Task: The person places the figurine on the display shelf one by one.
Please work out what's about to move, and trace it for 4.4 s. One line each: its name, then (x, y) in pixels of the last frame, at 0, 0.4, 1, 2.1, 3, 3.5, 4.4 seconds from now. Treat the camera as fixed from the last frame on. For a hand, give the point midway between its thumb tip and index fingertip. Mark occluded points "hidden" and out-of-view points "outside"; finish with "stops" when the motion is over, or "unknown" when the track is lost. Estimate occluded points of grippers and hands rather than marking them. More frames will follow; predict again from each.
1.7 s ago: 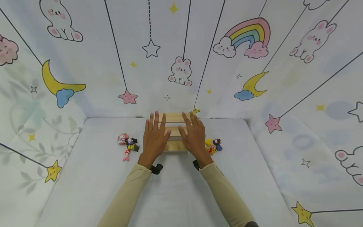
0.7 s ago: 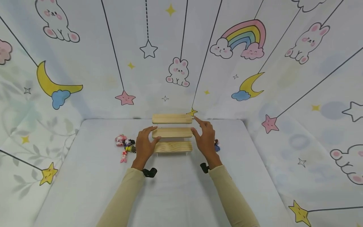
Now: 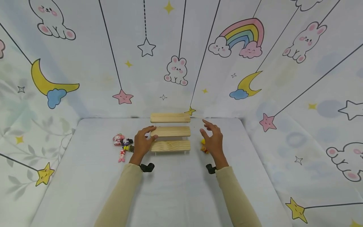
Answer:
orange bear figurine with red shirt: (204, 149) (204, 149) (204, 149) (206, 149) (202, 140) (199, 131) (184, 118)
right hand: (203, 125) (206, 131) (207, 142) (206, 151) (203, 142) (200, 131) (185, 118)

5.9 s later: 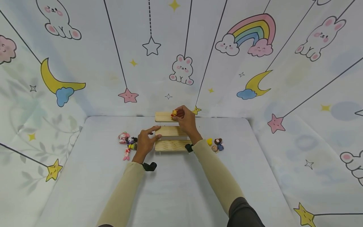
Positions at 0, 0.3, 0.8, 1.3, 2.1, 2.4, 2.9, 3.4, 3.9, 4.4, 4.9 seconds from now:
yellow duck figurine: (210, 142) (210, 142) (210, 142) (210, 142) (210, 142) (210, 142) (210, 142) (209, 142) (204, 137) stops
right hand: (175, 114) (175, 114) (177, 113) (190, 112) (205, 121) (206, 128) (211, 136) (211, 137) (208, 136) stops

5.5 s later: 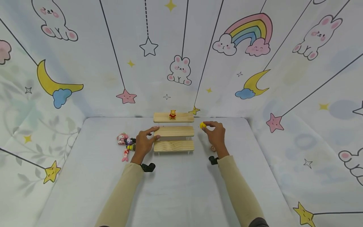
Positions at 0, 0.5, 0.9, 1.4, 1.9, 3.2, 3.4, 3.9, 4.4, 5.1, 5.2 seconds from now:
yellow duck figurine: (203, 125) (200, 118) (193, 115) (187, 114) stops
right hand: (204, 125) (201, 117) (196, 114) (188, 113) (186, 113) (188, 113) (191, 113) (199, 115) (206, 119) (210, 130) (211, 131)

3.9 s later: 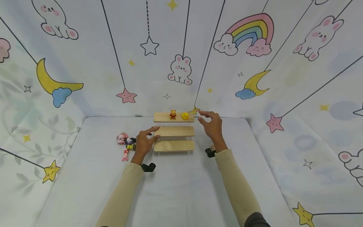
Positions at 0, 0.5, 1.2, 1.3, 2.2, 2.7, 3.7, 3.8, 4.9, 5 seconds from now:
small beige figurine: (213, 148) (213, 148) (213, 148) (213, 148) (213, 148) (214, 148) (213, 149) (213, 149) (205, 137) (204, 135)
right hand: (200, 115) (206, 119) (211, 130) (211, 131) (214, 145) (215, 147) (215, 149) (215, 149) (206, 137) (205, 135)

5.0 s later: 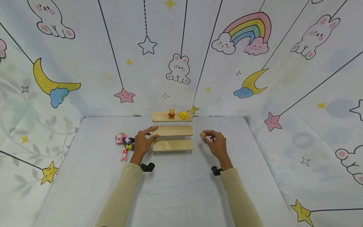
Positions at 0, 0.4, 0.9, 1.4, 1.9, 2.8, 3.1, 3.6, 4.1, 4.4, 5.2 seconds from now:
small beige figurine: (203, 134) (199, 131) (192, 129) (186, 128) (178, 128) (173, 130) stops
right hand: (204, 135) (199, 131) (193, 129) (187, 128) (180, 128) (174, 131) (175, 132) (179, 131) (191, 129) (198, 128) (214, 130)

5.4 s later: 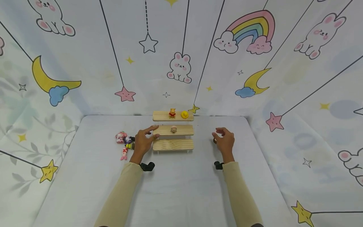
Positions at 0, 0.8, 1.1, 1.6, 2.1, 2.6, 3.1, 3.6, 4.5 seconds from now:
dark brown figurine: (215, 141) (215, 141) (216, 139) (215, 137) (215, 137) (213, 131) (202, 127) (192, 126) (186, 129)
right hand: (216, 131) (218, 135) (218, 136) (216, 136) (214, 137) (211, 132) (200, 126) (191, 125) (187, 128)

